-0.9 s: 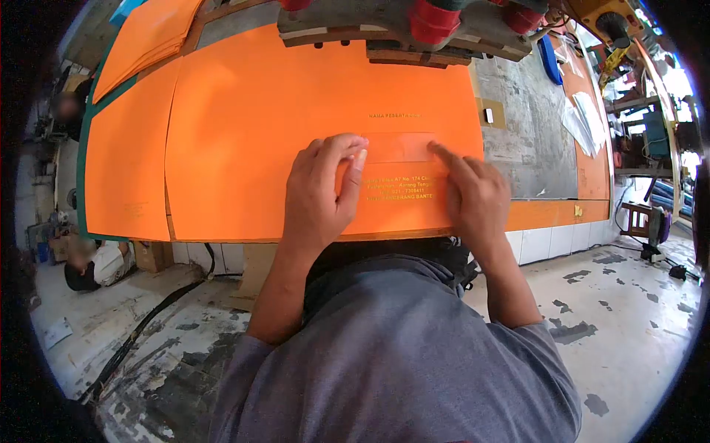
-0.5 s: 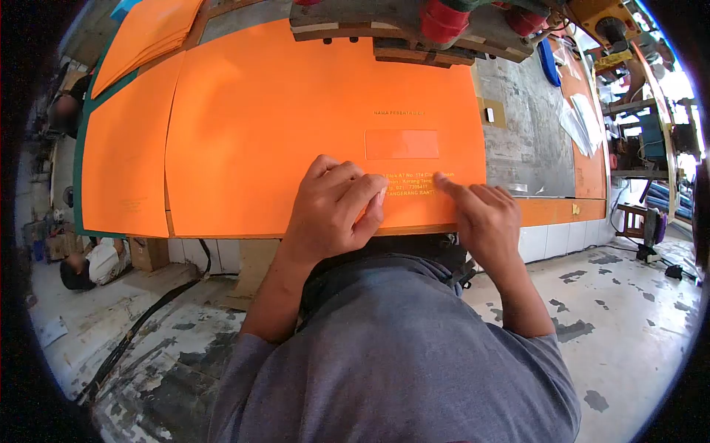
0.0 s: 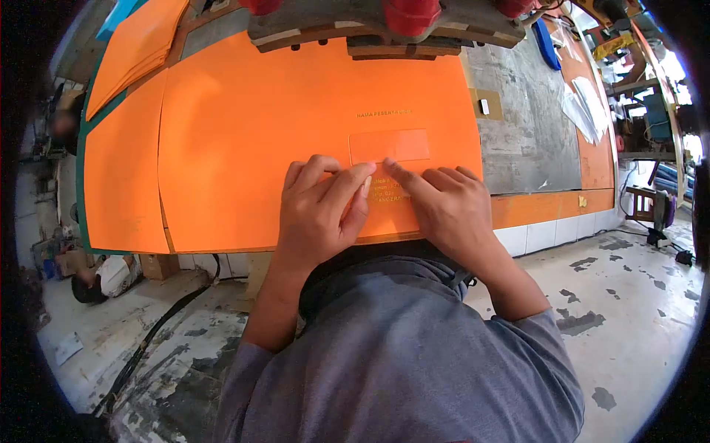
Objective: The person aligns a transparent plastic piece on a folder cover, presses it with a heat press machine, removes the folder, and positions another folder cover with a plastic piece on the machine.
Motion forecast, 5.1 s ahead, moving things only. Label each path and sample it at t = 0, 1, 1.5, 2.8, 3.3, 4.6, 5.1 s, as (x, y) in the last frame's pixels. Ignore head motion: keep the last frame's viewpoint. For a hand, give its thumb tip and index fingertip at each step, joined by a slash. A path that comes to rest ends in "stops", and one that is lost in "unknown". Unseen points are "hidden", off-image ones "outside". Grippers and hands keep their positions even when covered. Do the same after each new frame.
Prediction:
left hand: (358, 188)/(368, 169) (384, 182)/(384, 141) (355, 165)/(351, 140) (362, 168)/(351, 136) (365, 166)/(355, 138) (359, 165)/(354, 138) (357, 167)/(353, 141)
right hand: (414, 200)/(389, 160) (411, 165)/(403, 133) (423, 165)/(415, 135) (427, 154)/(415, 134) (425, 156)/(419, 135) stops

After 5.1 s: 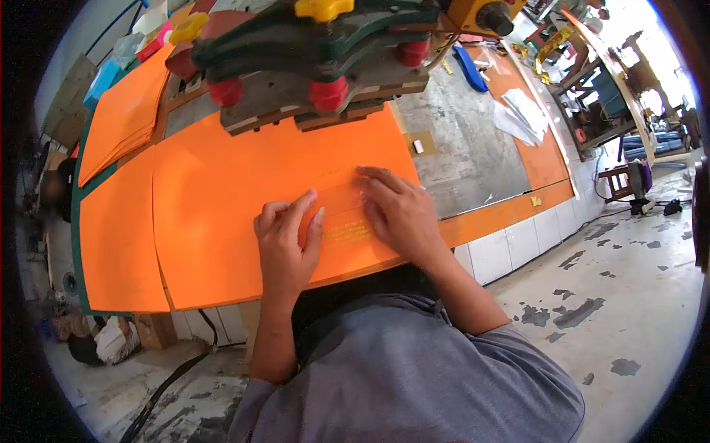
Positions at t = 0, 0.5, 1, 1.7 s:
right hand: (368, 202)/(364, 183) (369, 204)/(366, 184) (369, 206)/(364, 186) (388, 199)/(378, 183)

